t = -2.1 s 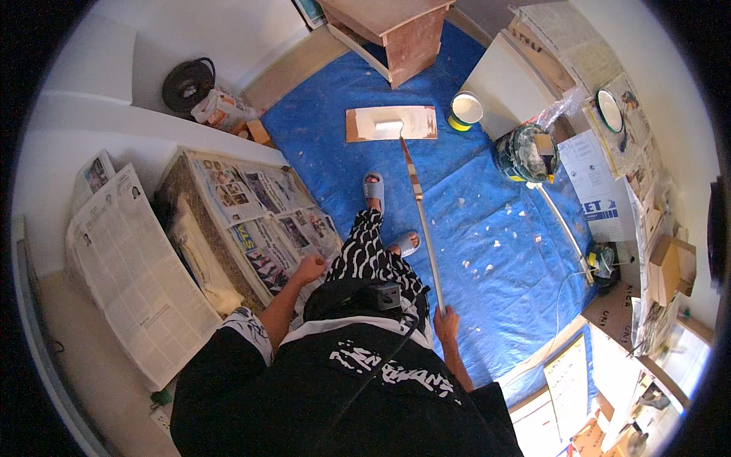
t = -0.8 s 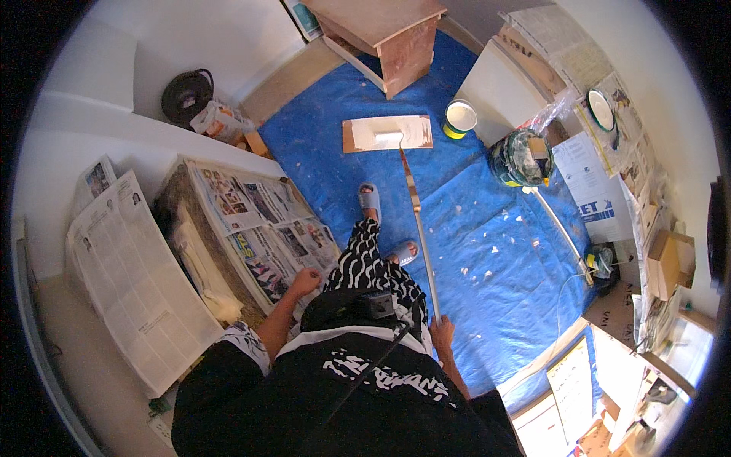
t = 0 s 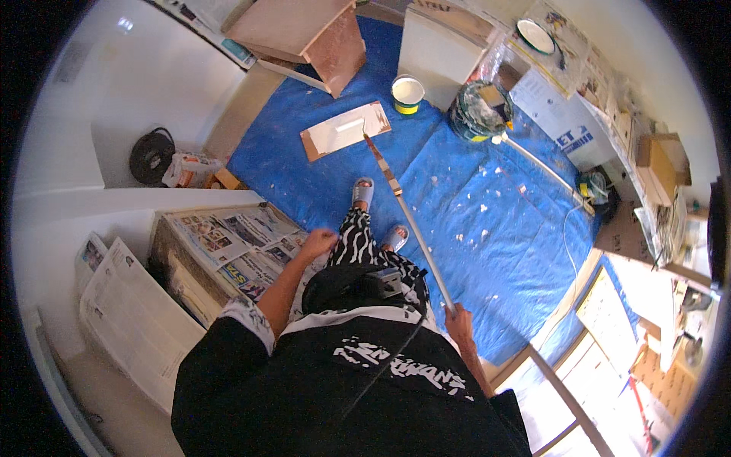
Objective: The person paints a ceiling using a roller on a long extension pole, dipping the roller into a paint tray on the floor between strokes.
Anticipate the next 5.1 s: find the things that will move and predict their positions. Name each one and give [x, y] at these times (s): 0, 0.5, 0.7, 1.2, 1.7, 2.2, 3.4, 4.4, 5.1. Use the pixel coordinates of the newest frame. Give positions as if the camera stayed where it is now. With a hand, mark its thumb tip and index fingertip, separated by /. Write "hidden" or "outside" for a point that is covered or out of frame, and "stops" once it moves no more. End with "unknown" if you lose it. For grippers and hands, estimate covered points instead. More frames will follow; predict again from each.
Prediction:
paint roller on a long metal extension pole: [410, 219] [449, 188] [452, 176] [451, 160] [459, 163] [463, 179] [392, 214] [400, 225] [389, 199]
left hand: [335, 238]/[333, 240] [451, 169]/[450, 174] [453, 173]/[452, 173] [449, 165]/[448, 167] [459, 168]/[457, 172] [468, 184]/[465, 186] [402, 239]/[391, 220] [416, 260]/[413, 250] [404, 227]/[399, 219]
right hand: [446, 307]/[451, 310] [472, 310]/[476, 312] [478, 298]/[484, 300] [496, 254]/[502, 256] [508, 264]/[514, 270] [512, 308]/[516, 312] [427, 298]/[432, 299] [435, 308]/[440, 310] [426, 270]/[432, 272]

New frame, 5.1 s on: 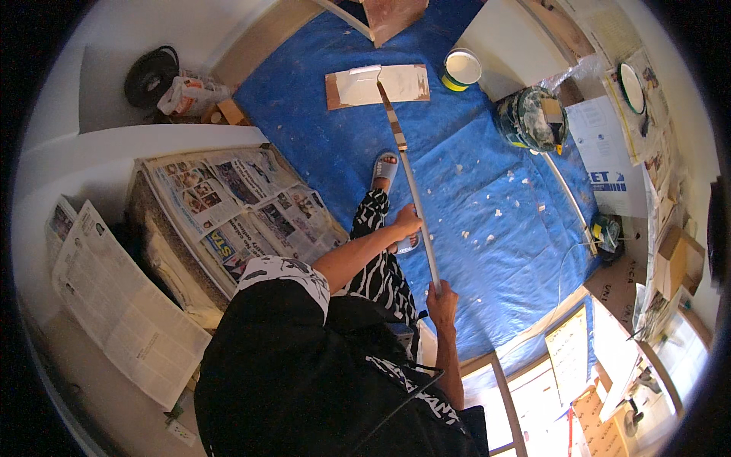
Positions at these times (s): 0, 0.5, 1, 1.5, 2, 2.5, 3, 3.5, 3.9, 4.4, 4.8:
paint roller on a long metal extension pole: [412, 189] [408, 209] [409, 192] [406, 215] [404, 196] [407, 219] [407, 203] [411, 187] [409, 207] [407, 190] [412, 215]
left hand: [419, 221]/[416, 209] [419, 250]/[419, 249] [416, 229]/[413, 231] [411, 264]/[407, 263] [409, 237]/[406, 235] [414, 272]/[415, 268] [416, 250]/[417, 245] [419, 226]/[417, 224] [418, 255]/[419, 245] [414, 233]/[410, 230] [421, 272]/[421, 267]
right hand: [433, 284]/[437, 286] [425, 311]/[431, 310] [424, 287]/[431, 285] [418, 320]/[424, 322] [416, 293]/[423, 294] [420, 329]/[426, 331] [422, 307]/[428, 309] [429, 284]/[434, 287] [426, 310]/[430, 313] [429, 285]/[433, 290] [431, 322]/[434, 327]

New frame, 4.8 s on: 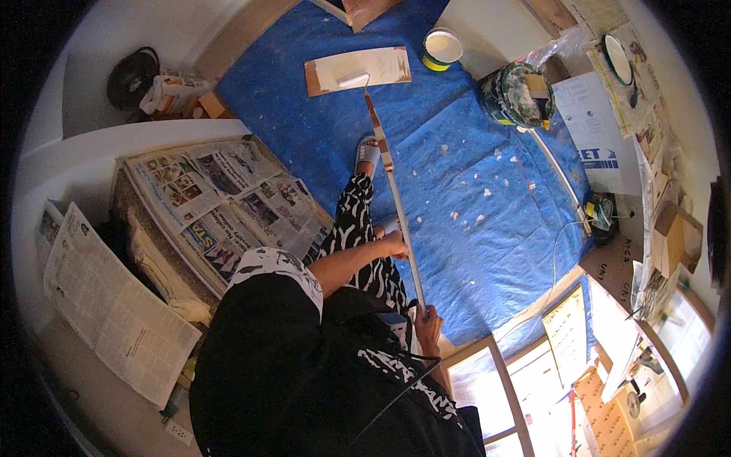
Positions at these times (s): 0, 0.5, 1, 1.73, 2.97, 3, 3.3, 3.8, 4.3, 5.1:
paint roller on a long metal extension pole: [395, 197] [399, 169] [393, 178] [385, 168] [388, 173] [389, 175] [397, 193] [476, 211] [652, 334] hidden
left hand: [408, 254]/[407, 250] [409, 219]/[410, 218] [400, 228]/[400, 224] [398, 221]/[397, 219] [397, 213]/[395, 212] [397, 214]/[395, 213] [407, 201]/[404, 205] [484, 243]/[481, 232] [627, 371]/[633, 363] unknown
right hand: [419, 305]/[423, 311] [424, 272]/[428, 279] [417, 277]/[422, 285] [413, 272]/[418, 281] [413, 283]/[419, 288] [414, 290]/[420, 295] [420, 322]/[425, 326] [455, 330]/[458, 327] [502, 357]/[502, 353] [599, 393]/[606, 395]

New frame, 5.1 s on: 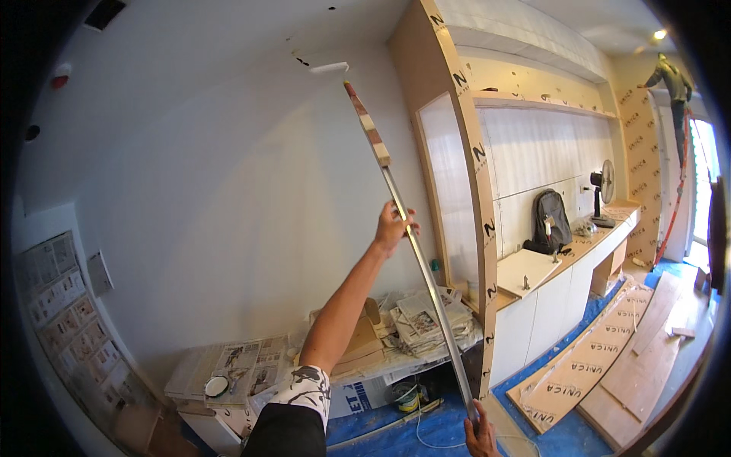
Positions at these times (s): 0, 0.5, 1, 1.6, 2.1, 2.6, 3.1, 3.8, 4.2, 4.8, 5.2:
paint roller on a long metal extension pole: [405, 223] [420, 177] [408, 162] [404, 153] [431, 149] [471, 148] [434, 150] [411, 161] [428, 153] [492, 140] [537, 127]
left hand: [412, 217]/[406, 201] [411, 159]/[408, 150] [399, 145]/[396, 137] [395, 133]/[394, 126] [418, 123]/[415, 115] [441, 105]/[438, 100] [413, 115]/[409, 110] [402, 138]/[400, 134] [416, 127]/[415, 123] [473, 114]/[466, 109] [503, 93]/[459, 82]
right hand: [471, 419]/[478, 401] [468, 310]/[466, 286] [455, 280]/[452, 256] [449, 269]/[448, 245] [489, 326]/[490, 293] [540, 385]/[542, 349] [496, 337]/[496, 298] [458, 283]/[456, 259] [471, 259]/[469, 238] [555, 320]/[551, 294] [607, 338]/[602, 307]

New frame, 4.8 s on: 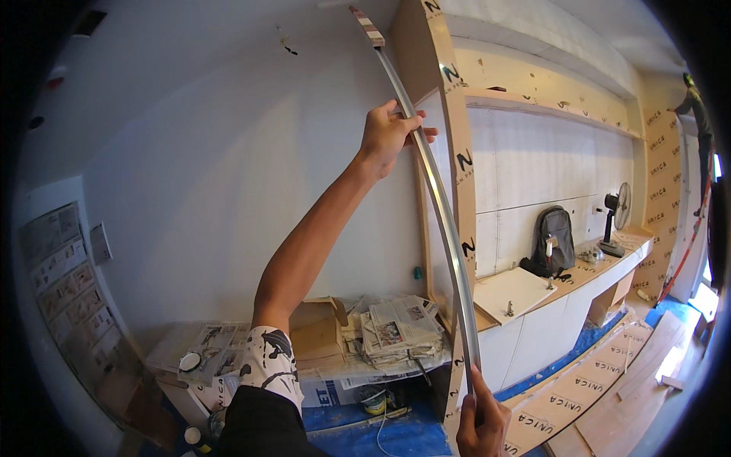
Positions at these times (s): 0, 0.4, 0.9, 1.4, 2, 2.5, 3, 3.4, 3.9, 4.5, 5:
paint roller on a long metal extension pole: [425, 154] [471, 140] [418, 150] [396, 156] [423, 153] [461, 143] [532, 145] [491, 150] [439, 145] [491, 146] [547, 160]
left hand: [419, 118]/[415, 112] [446, 89]/[400, 78] [402, 105]/[398, 101] [387, 119]/[386, 117] [414, 120]/[413, 119] [453, 112]/[443, 108] [501, 99]/[495, 96] [465, 103]/[460, 102] [421, 109]/[419, 111] [468, 105]/[463, 105] [518, 115]/[513, 113]
right hand: [473, 398]/[476, 367] [517, 453]/[523, 417] [463, 358]/[467, 318] [428, 288]/[429, 258] [457, 275]/[458, 249] [508, 329]/[509, 296] [573, 397]/[576, 367] [540, 350]/[543, 309] [476, 270]/[477, 241] [539, 356]/[538, 326] [578, 418]/[580, 388]

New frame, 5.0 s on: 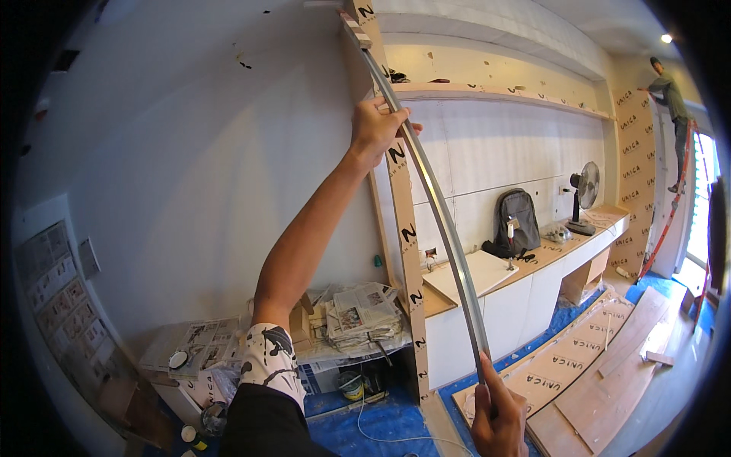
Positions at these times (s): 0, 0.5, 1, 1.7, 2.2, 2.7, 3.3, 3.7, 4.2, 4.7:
paint roller on a long metal extension pole: [417, 151] [444, 132] [435, 129] [393, 139] [402, 137] [437, 133] [440, 131] [405, 139] [395, 140] [426, 138]
left hand: [409, 112]/[408, 110] [428, 86]/[428, 87] [419, 90]/[419, 91] [382, 105]/[382, 105] [392, 104]/[392, 104] [417, 89]/[415, 89] [421, 85]/[419, 87] [390, 99]/[389, 99] [382, 104]/[381, 105] [409, 89]/[409, 91]
right hand: [483, 394]/[482, 363] [515, 362]/[515, 323] [501, 315]/[500, 279] [426, 242]/[426, 218] [444, 266]/[443, 237] [497, 326]/[496, 288] [505, 328]/[502, 292] [445, 263]/[445, 233] [429, 238]/[429, 215] [482, 337]/[482, 300]

